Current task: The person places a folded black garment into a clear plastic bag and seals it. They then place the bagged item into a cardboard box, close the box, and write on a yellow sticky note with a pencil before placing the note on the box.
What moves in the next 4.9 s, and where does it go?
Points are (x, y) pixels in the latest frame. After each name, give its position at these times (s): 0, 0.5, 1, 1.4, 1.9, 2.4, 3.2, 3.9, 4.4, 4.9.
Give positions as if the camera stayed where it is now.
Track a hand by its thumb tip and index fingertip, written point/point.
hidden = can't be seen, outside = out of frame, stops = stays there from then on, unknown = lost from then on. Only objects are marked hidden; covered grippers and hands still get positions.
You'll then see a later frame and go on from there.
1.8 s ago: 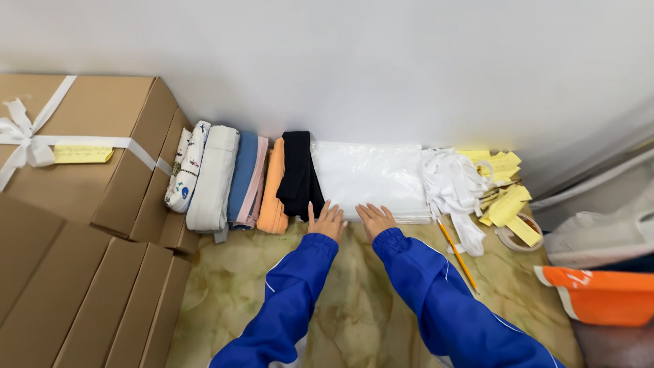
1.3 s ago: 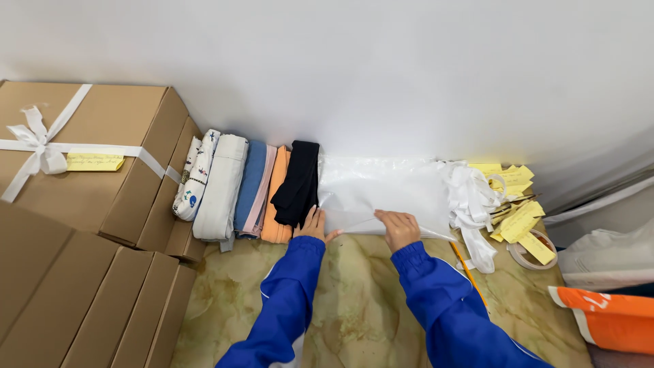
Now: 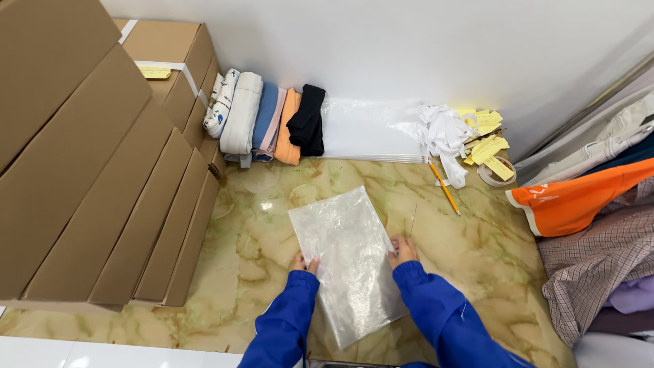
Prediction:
clear plastic zip bag: (345, 264) (339, 243) (337, 244) (397, 252) (348, 234) (291, 256) (284, 242) (281, 239) (297, 238) (295, 228)
left hand: (320, 253)/(311, 248) (356, 238)/(354, 236) (312, 223)/(305, 219) (351, 242)/(337, 244) (277, 222)/(268, 216) (301, 266)/(280, 252) (340, 202)/(331, 181) (323, 193)/(319, 195) (278, 172)/(277, 171) (263, 166)/(243, 172)
right hand: (389, 253)/(392, 241) (354, 256)/(361, 252) (354, 232)/(351, 221) (445, 235)/(450, 233) (403, 232)/(406, 227) (371, 231)/(373, 227) (352, 221)/(352, 211) (318, 195)/(324, 196) (318, 204)/(330, 209) (366, 233)/(377, 236)

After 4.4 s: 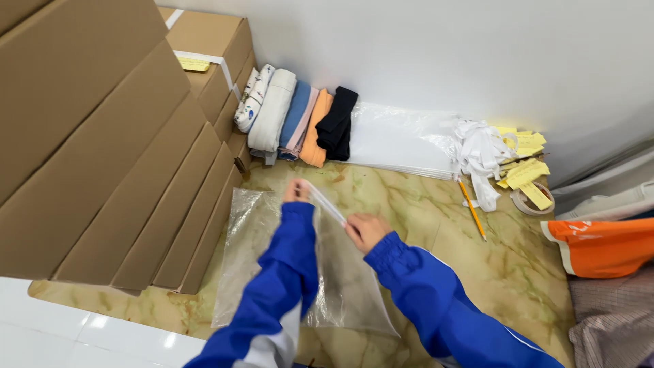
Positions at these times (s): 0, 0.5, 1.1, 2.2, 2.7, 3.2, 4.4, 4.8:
clear plastic zip bag: (319, 264) (319, 257) (287, 253) (301, 246) (299, 224) (288, 235) (298, 256) (298, 255)
folded black garment: (336, 123) (336, 123) (336, 123) (336, 123) (342, 114) (393, 127) (463, 258) (468, 238)
left hand: (305, 183)/(304, 181) (291, 176)/(269, 179) (340, 223)/(340, 223) (284, 225)/(284, 219) (301, 216)/(278, 214) (351, 227)/(332, 219) (372, 240)/(355, 236) (373, 242)/(357, 235)
right hand: (343, 225)/(355, 231) (391, 266)/(403, 270) (357, 266)/(357, 249) (350, 144)/(361, 149) (339, 127)/(352, 134) (403, 164)/(400, 168) (445, 247)/(454, 273) (430, 230)/(448, 249)

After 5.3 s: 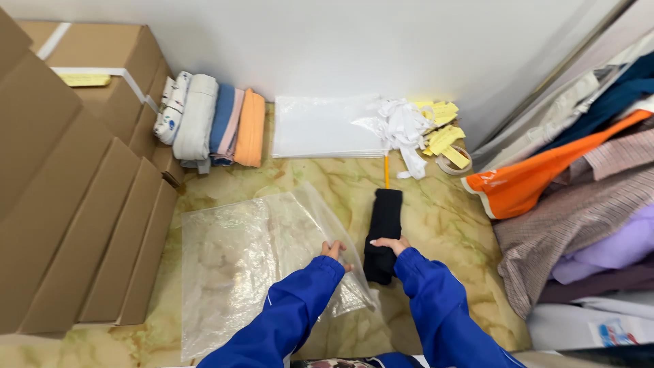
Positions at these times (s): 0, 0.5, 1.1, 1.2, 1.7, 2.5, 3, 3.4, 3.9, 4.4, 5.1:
clear plastic zip bag: (264, 261) (261, 272) (267, 281) (274, 287) (266, 274) (276, 271) (280, 277) (265, 281) (240, 292) (324, 268) (365, 254)
folded black garment: (383, 234) (364, 237) (368, 287) (361, 276) (287, 262) (278, 268) (270, 281) (270, 281) (218, 296) (319, 268) (333, 270)
left hand: (355, 268)/(344, 250) (355, 270)/(364, 264) (348, 280)/(346, 273) (363, 287)/(361, 280) (362, 276)/(363, 272) (238, 311)/(224, 297) (241, 276)/(221, 264) (331, 270)/(319, 254) (242, 272)/(247, 263) (332, 259)/(323, 248) (340, 241)/(338, 234)
right hand: (370, 241)/(390, 235) (377, 258)/(370, 247) (361, 290)/(355, 276) (354, 269)/(351, 276) (308, 249)/(319, 250) (272, 284)/(293, 259) (340, 249)/(336, 239) (343, 287)/(354, 281) (328, 285)/(329, 283) (389, 230)/(389, 226) (405, 193)/(403, 190)

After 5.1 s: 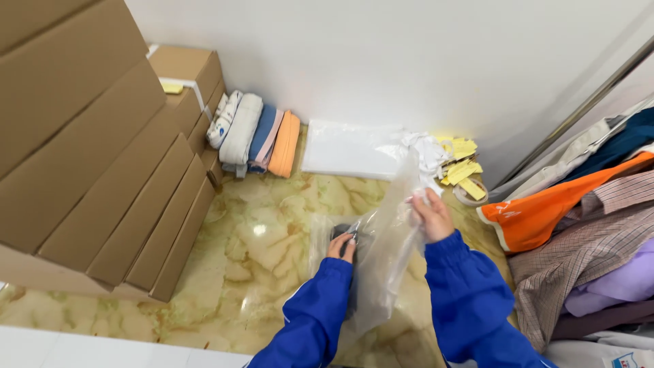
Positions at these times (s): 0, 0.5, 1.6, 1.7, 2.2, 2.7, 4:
clear plastic zip bag: (376, 250) (366, 220) (337, 259) (335, 259) (317, 246) (314, 250) (321, 265)
folded black garment: (345, 261) (357, 269) (281, 252) (280, 246) (265, 234) (265, 234) (272, 234)
left hand: (354, 240)/(353, 235) (316, 246)/(329, 266) (270, 245)/(248, 237) (266, 238)/(246, 231) (337, 281)/(338, 286) (366, 311)/(370, 324) (287, 287)/(293, 293)
right hand: (416, 195)/(415, 193) (392, 150)/(401, 155) (412, 272)/(418, 269) (407, 277)/(414, 271) (372, 306)/(378, 312) (367, 309)/(363, 318) (417, 245)/(420, 237)

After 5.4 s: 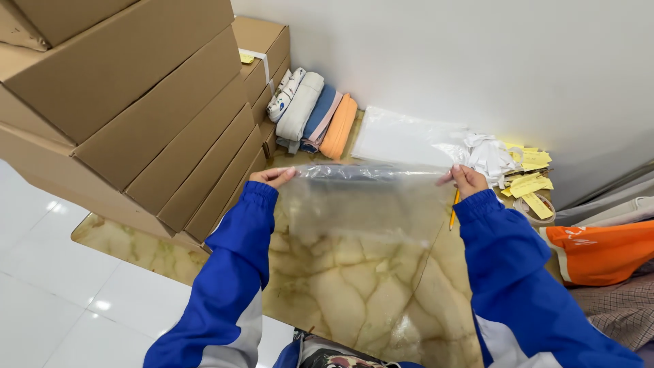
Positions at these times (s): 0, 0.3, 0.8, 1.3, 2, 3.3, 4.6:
clear plastic zip bag: (368, 196) (346, 221) (344, 244) (348, 262) (344, 260) (348, 270) (301, 198)
folded black garment: (347, 178) (341, 203) (336, 235) (341, 256) (344, 248) (341, 262) (316, 190)
left hand: (299, 169)/(293, 165) (282, 252)/(285, 249) (293, 250)/(282, 229) (300, 271)/(296, 267) (356, 271)/(354, 245) (297, 235)/(283, 224) (239, 197)/(234, 178)
right hand: (452, 163)/(443, 174) (415, 253)/(413, 247) (393, 242)/(399, 243) (399, 268)/(400, 269) (346, 273)/(349, 244) (393, 277)/(399, 268) (432, 218)/(431, 213)

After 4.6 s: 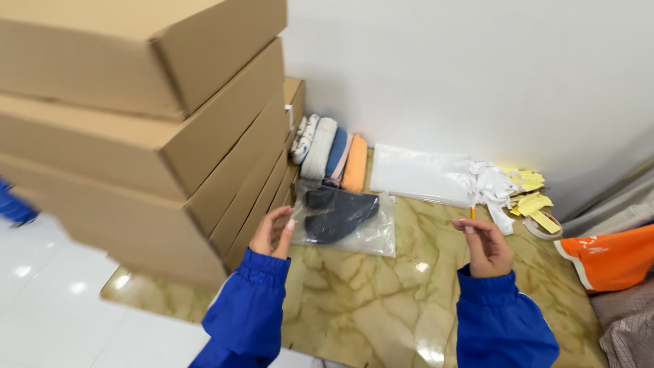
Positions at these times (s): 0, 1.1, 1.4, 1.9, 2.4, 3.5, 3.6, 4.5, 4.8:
brown cardboard box: (143, 46) (143, 46) (143, 46) (143, 46) (143, 46) (136, 49) (129, 50) (447, 63) (478, 203)
left hand: (292, 224)/(286, 207) (203, 163)/(130, 81) (195, 149)/(119, 73) (208, 115)/(157, 48) (192, 122)/(163, 65) outside outside (92, 99)/(196, 109) (324, 258)/(325, 242)
right hand: (465, 227)/(464, 222) (356, 220)/(365, 188) (331, 221)/(336, 188) (296, 204)/(301, 175) (182, 141)/(176, 75) (138, 23)/(219, 35) (137, 9)/(208, 17) outside outside

